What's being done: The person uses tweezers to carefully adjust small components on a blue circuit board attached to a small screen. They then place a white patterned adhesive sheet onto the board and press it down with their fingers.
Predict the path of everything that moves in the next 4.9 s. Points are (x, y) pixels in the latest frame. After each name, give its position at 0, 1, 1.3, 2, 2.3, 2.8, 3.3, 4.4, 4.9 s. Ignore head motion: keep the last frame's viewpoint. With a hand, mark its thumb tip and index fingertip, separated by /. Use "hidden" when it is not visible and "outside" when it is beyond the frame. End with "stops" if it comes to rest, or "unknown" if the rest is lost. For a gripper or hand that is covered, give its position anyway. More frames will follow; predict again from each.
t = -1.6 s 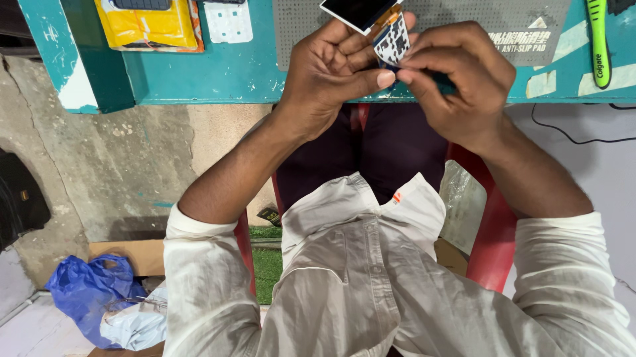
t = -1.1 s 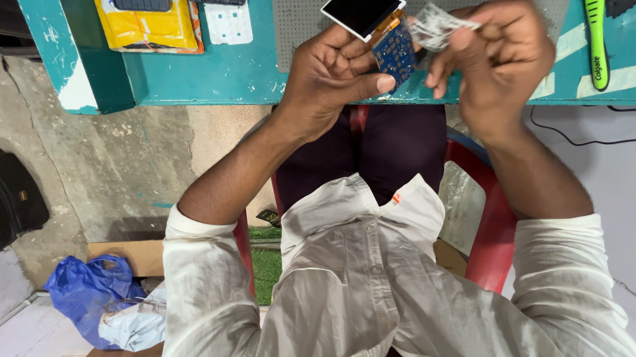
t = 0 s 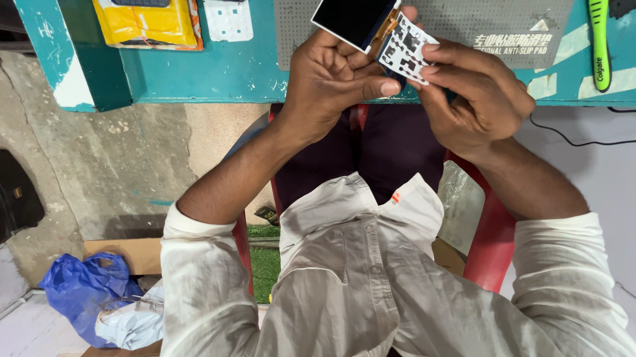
left hand: (389, 85)/(382, 24) (394, 93)/(388, 39) (394, 92)/(388, 40) (395, 89)/(389, 38) (394, 87)/(386, 38) (391, 87)/(372, 53) (390, 84)/(377, 47) (387, 85)/(385, 32) (385, 80)/(383, 34)
right hand: (411, 71)/(431, 69) (406, 75)/(419, 78) (408, 77)/(421, 82) (407, 76)/(421, 76) (406, 75)/(419, 75) (400, 80)/(415, 78) (403, 78)/(417, 78) (387, 104)/(406, 81) (386, 104)/(404, 79)

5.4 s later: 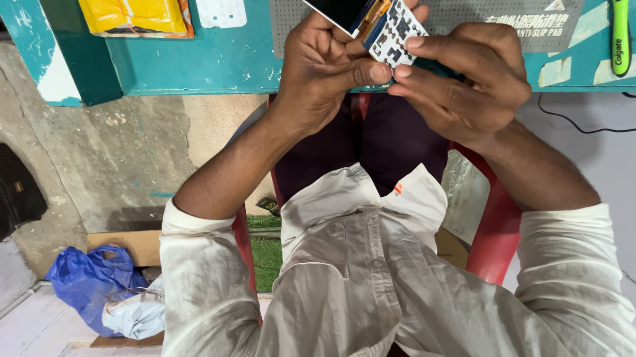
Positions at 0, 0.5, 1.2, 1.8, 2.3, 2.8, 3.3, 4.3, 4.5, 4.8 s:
right hand: (387, 93)/(397, 71) (386, 91)/(398, 71) (393, 78)/(400, 76) (394, 80)/(397, 77) (394, 83)/(396, 78) (390, 87)/(393, 77) (381, 94)/(389, 62) (373, 103)/(378, 60) stops

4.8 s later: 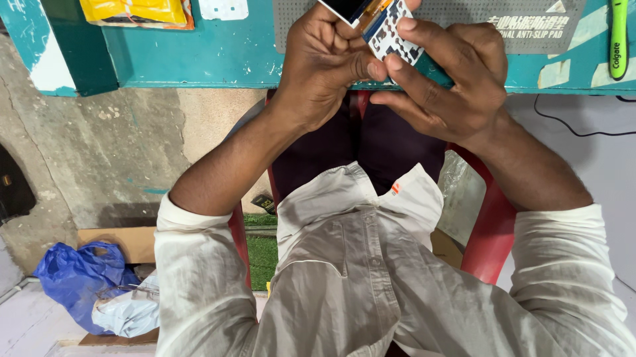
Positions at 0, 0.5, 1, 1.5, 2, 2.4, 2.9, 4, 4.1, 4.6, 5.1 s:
blue circuit board with small screen: (373, 14) (365, 10) (367, 12) (391, 21) (401, 20) (403, 19) (402, 24) (404, 33) stops
white patterned adhesive sheet: (395, 38) (391, 34) (394, 38) (402, 49) (405, 49) (407, 49) (403, 52) (403, 63) stops
left hand: (383, 62)/(380, 22) (375, 56)/(377, 19) (379, 65)/(383, 8) (382, 70)/(400, 17) (386, 62)/(399, 24) (379, 61)/(398, 33) (382, 57)/(397, 35) (388, 62)/(401, 40) (388, 62)/(403, 37) (388, 71)/(401, 43) (387, 63)/(402, 34)
right hand: (378, 106)/(388, 58) (379, 106)/(388, 72) (384, 93)/(388, 86) (423, 68)/(456, 19) (425, 40)/(438, 14) (426, 39)/(437, 15) (423, 43)/(436, 21) (423, 40)/(436, 34) stops

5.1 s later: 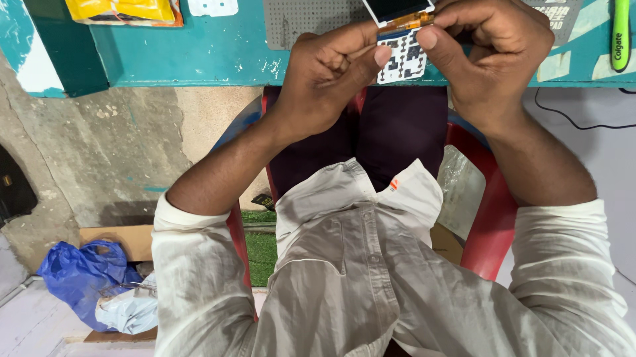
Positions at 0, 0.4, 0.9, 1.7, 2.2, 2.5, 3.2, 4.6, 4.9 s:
blue circuit board with small screen: (402, 23) (403, 16) (393, 11) (406, 32) (400, 31) (398, 37) (396, 16) (389, 8) (386, 12)
white patterned adhesive sheet: (401, 57) (401, 52) (396, 42) (405, 63) (398, 61) (395, 64) (397, 49) (393, 34) (391, 41)
left hand: (383, 57)/(399, 26) (380, 49)/(396, 22) (368, 38)/(393, 18) (383, 63)/(401, 35) (393, 54)/(389, 55) (394, 58)/(402, 42) (380, 47)/(394, 31) (371, 41)/(392, 22) (371, 42)/(391, 17)
right hand: (425, 33)/(437, 27) (417, 34)/(434, 24) (408, 52)/(422, 23) (429, 33)/(439, 36) (420, 33)/(432, 40) (419, 42)/(426, 42) (404, 56)/(428, 27) (380, 61)/(424, 7) (389, 58)/(418, 15)

